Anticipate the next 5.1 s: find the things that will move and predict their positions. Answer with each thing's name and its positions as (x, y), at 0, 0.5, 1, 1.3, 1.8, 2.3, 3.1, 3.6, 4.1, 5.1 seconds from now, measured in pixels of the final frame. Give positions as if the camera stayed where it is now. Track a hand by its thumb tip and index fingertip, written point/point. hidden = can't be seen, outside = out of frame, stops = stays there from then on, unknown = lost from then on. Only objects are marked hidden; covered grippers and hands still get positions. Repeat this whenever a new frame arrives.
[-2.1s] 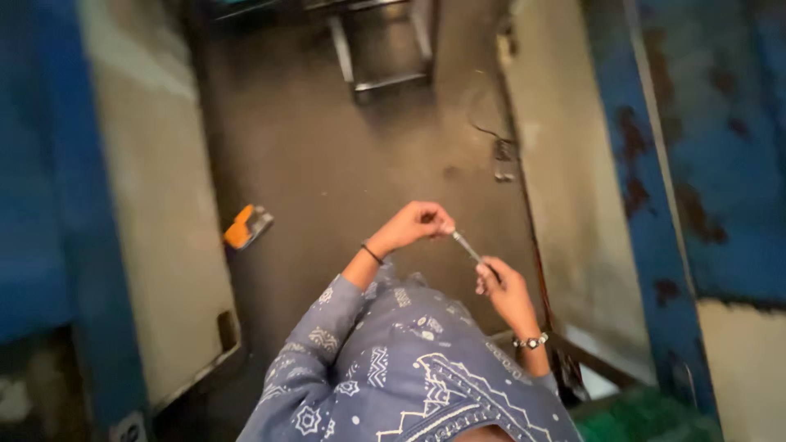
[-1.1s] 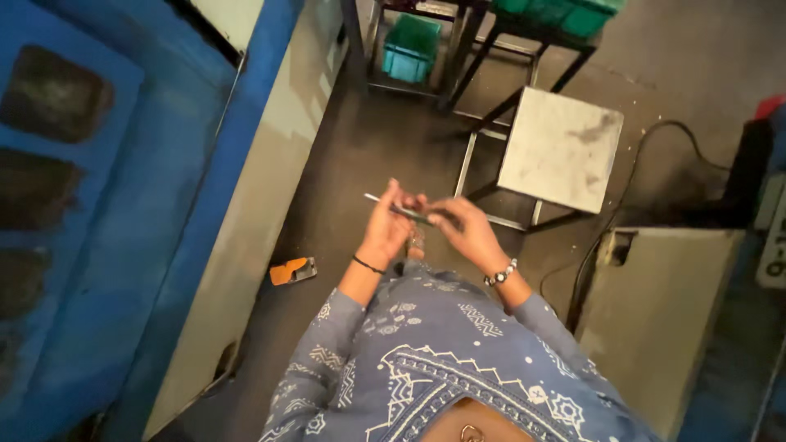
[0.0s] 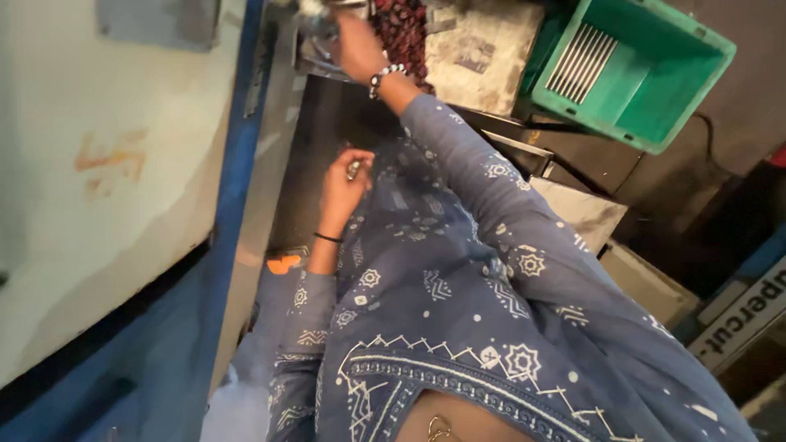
steel rod: (354, 169) (442, 99) (452, 95) (446, 98) (459, 93) (441, 90) (384, 87) (453, 70) (467, 66) (418, 109)
steel rod: hidden (523, 62) (519, 54) (509, 66) (515, 74) (533, 45) (525, 57) (531, 55) (559, 37) (639, 35)
notched metal snap gauge: (473, 53) (473, 53) (481, 76) (481, 85) (489, 99) (460, 94) (455, 89) hidden hidden hidden
notched metal snap gauge: (442, 17) (442, 17) (442, 17) (442, 17) (442, 17) (442, 17) (458, 35) (515, 54) (528, 57) (481, 73)
left hand: (371, 161)/(371, 157) (459, 92)/(481, 66) (472, 96)/(466, 82) (473, 89)/(482, 82) (486, 93)/(493, 94) (453, 82)/(454, 69) (426, 61)/(429, 32) (473, 76)/(475, 75) (492, 65)/(501, 77) (441, 75)/(440, 79)
right hand: (306, 31)/outside (501, 91)/(505, 105) (501, 88)/(501, 88) (499, 101)/(491, 104) (503, 109)/(501, 124) (516, 77)/(517, 95) (504, 92)/(510, 91) (507, 97)/(498, 91) (522, 94)/(510, 102) (533, 98)/(536, 118)

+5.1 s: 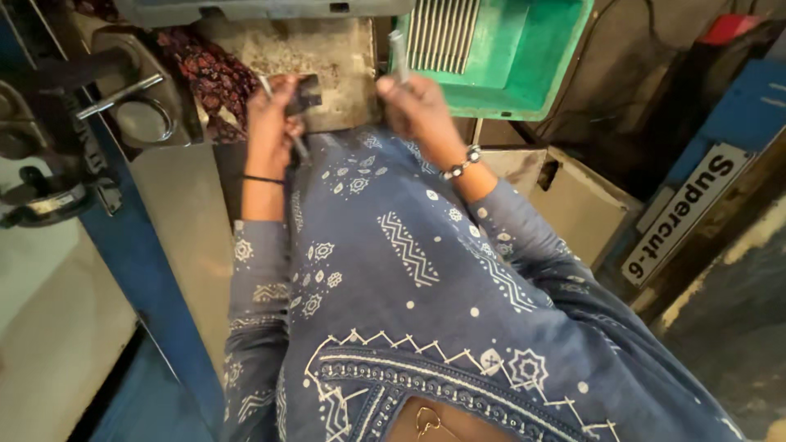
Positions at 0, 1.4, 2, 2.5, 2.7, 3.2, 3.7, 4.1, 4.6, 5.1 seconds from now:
steel rod: (282, 118) (274, 129) (277, 217) (235, 201) (218, 185) (190, 193) (171, 247) (92, 337) outside (53, 435)
steel rod: (400, 68) outside stops
dark red floral cloth: (211, 76) (216, 34) (149, 77) outside outside stops
left hand: (291, 74)/(293, 76) (289, 119)/(274, 102) (273, 206)/(270, 200) (226, 195)/(230, 177) (188, 187)/(187, 164) (196, 219)/(189, 205) (195, 272)/(182, 249) (163, 331)/(155, 321) outside outside
right hand: (385, 85)/(398, 104) outside (170, 46)/(108, 35) outside (246, 76)/(228, 45) (191, 167)/(186, 167) (141, 252)/(161, 255) (15, 353)/(49, 353) outside outside

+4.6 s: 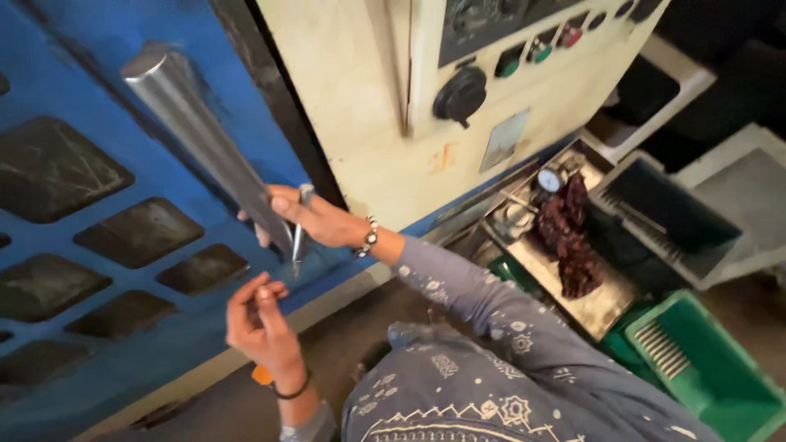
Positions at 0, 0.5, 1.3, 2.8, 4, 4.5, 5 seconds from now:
steel rod: (300, 228) (269, 240) (261, 262) (288, 261) (295, 251) (260, 267) (176, 320)
blue sliding machine door with steel handle: (135, 203) (135, 203) (135, 203) (135, 203) (135, 203) (66, 232) outside
left hand: (263, 285)/(261, 275) (239, 185)/(209, 170) (218, 215)/(205, 217) (259, 212)/(243, 207) (275, 215)/(263, 211) (235, 225)/(224, 222) (117, 278)/(94, 284)
right hand: (269, 206)/(241, 212) (238, 217)/(207, 203) (230, 264)/(196, 241) (265, 256)/(236, 237) (279, 253)/(246, 226) (243, 261)/(211, 235) (144, 316)/(96, 294)

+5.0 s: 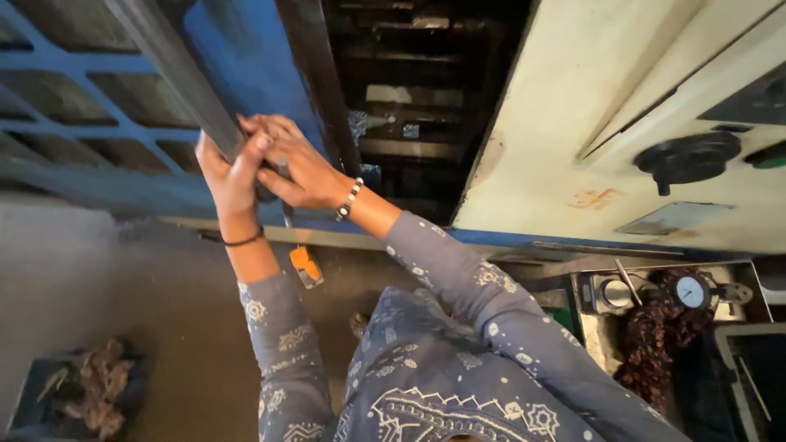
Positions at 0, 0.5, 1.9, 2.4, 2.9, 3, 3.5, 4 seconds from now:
steel rod: (284, 194) (262, 182) (372, 170) (374, 172) (367, 171) (365, 172) (358, 181) (357, 180)
blue sliding machine door with steel handle: (154, 86) (155, 131) (273, 112) (273, 130) stops
left hand: (264, 134)/(246, 128) (238, 124)/(226, 120) (375, 102)/(360, 88) (386, 94)/(374, 83) (368, 92)/(357, 81) (363, 93)/(354, 82) (351, 102)/(344, 90) (355, 109)/(347, 97)
right hand: (264, 176)/(243, 136) (233, 169)/(223, 149) (343, 134)/(346, 85) (344, 123)/(348, 83) (330, 126)/(330, 80) (328, 127)/(330, 80) (324, 141)/(330, 84) (328, 148)/(322, 108)

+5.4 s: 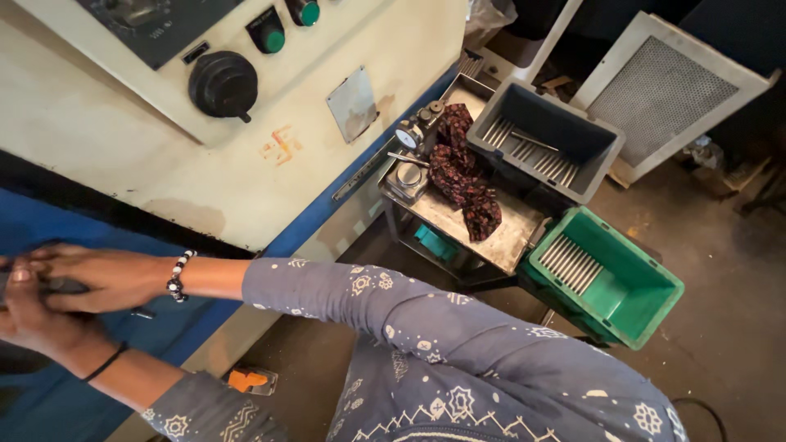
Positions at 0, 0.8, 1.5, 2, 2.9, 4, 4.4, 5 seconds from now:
steel rod: (98, 300) (93, 303) (94, 303) (96, 301) (112, 293) (134, 272) (138, 278) (131, 279)
left hand: (25, 274)/(10, 263) (23, 283)/(20, 271) (22, 282)/(7, 266) (19, 275)/(3, 263) (36, 259)/(14, 255) (62, 228)/(39, 224) (63, 242)/(39, 239) (63, 261)/(36, 258)
right hand: (17, 319)/outside (10, 328)/outside (10, 326)/outside (12, 323)/outside (45, 303)/(5, 266) (70, 263)/(37, 231) (87, 277)/(49, 245) (103, 288)/(69, 276)

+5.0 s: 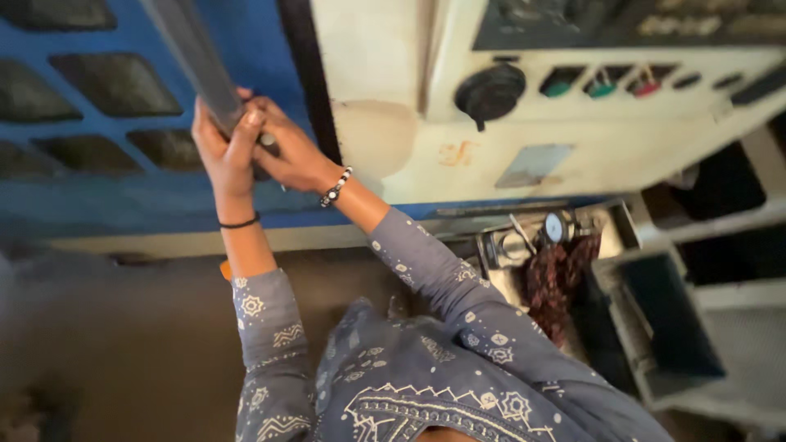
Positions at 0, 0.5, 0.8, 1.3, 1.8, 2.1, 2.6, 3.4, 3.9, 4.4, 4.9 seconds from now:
steel rod: (273, 157) (290, 157) (291, 166) (283, 165) (284, 165) (281, 165) (276, 165) (262, 156) stops
left hand: (255, 114)/(240, 96) (275, 116)/(257, 94) (283, 138)/(258, 108) (264, 135)/(261, 118) (269, 135)/(269, 123) (263, 132)/(264, 122) (254, 131)/(251, 114) (245, 111)/(237, 117) (233, 110)/(226, 118) (238, 109)/(230, 117) (236, 106)/(230, 112)
right hand: (251, 148)/(239, 120) (267, 143)/(259, 108) (268, 158)/(260, 136) (262, 159)/(255, 128) (263, 156)/(257, 121) (262, 157)/(259, 136) (254, 159)/(251, 126) (235, 158)/(223, 117) (230, 163)/(216, 124) (238, 160)/(222, 118) (235, 162)/(222, 120)

